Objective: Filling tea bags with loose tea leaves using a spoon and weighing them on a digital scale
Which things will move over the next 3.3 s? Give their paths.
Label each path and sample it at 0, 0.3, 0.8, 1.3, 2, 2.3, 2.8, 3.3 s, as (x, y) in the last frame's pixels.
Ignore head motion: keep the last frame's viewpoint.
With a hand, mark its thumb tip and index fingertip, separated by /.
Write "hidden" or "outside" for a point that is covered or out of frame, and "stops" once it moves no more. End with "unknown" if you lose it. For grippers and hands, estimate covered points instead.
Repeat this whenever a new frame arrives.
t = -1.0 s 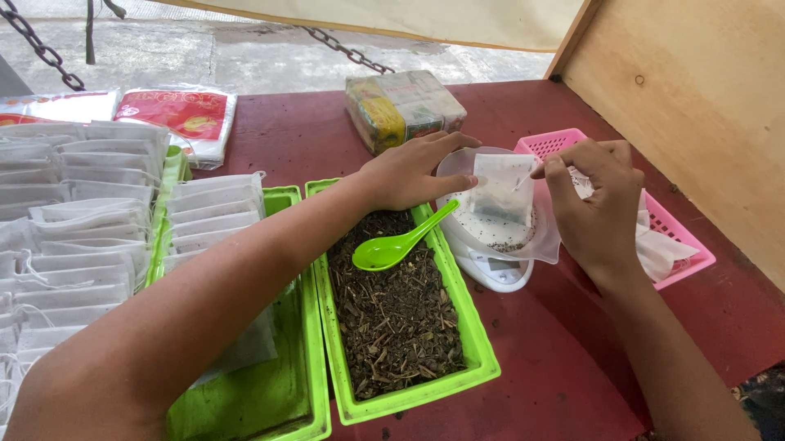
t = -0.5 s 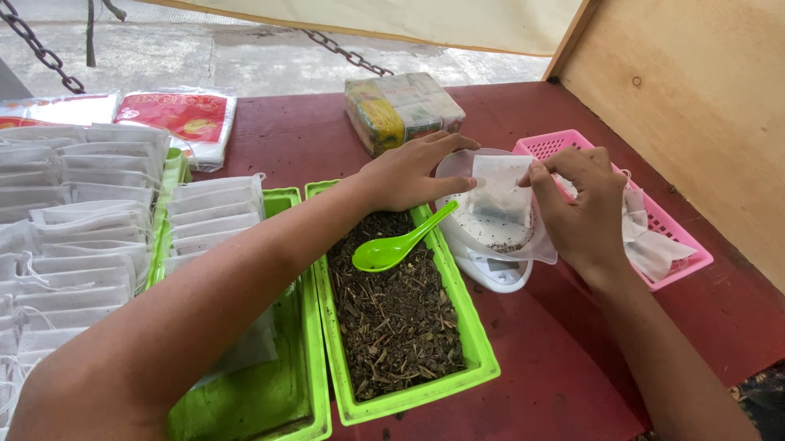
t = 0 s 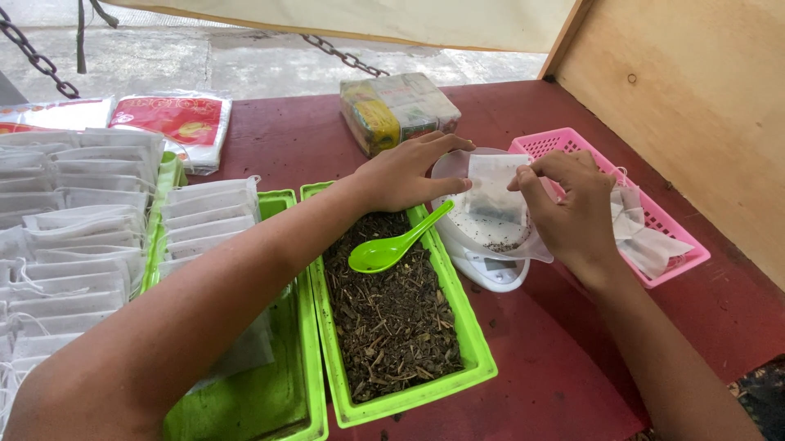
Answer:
left hand: (467, 184)/(474, 146) (468, 183)/(474, 147) (468, 184)/(476, 148) (467, 184)/(473, 149) (465, 186)/(473, 150) (467, 184)/(475, 150) (466, 186)/(472, 154) (470, 153)/(475, 112)
right hand: (520, 169)/(516, 187) (522, 169)/(516, 188) (524, 171)/(518, 186) (522, 169)/(515, 188) (521, 171)/(517, 189) (521, 171)/(516, 187) (523, 181)/(517, 165) (533, 169)/(519, 158)

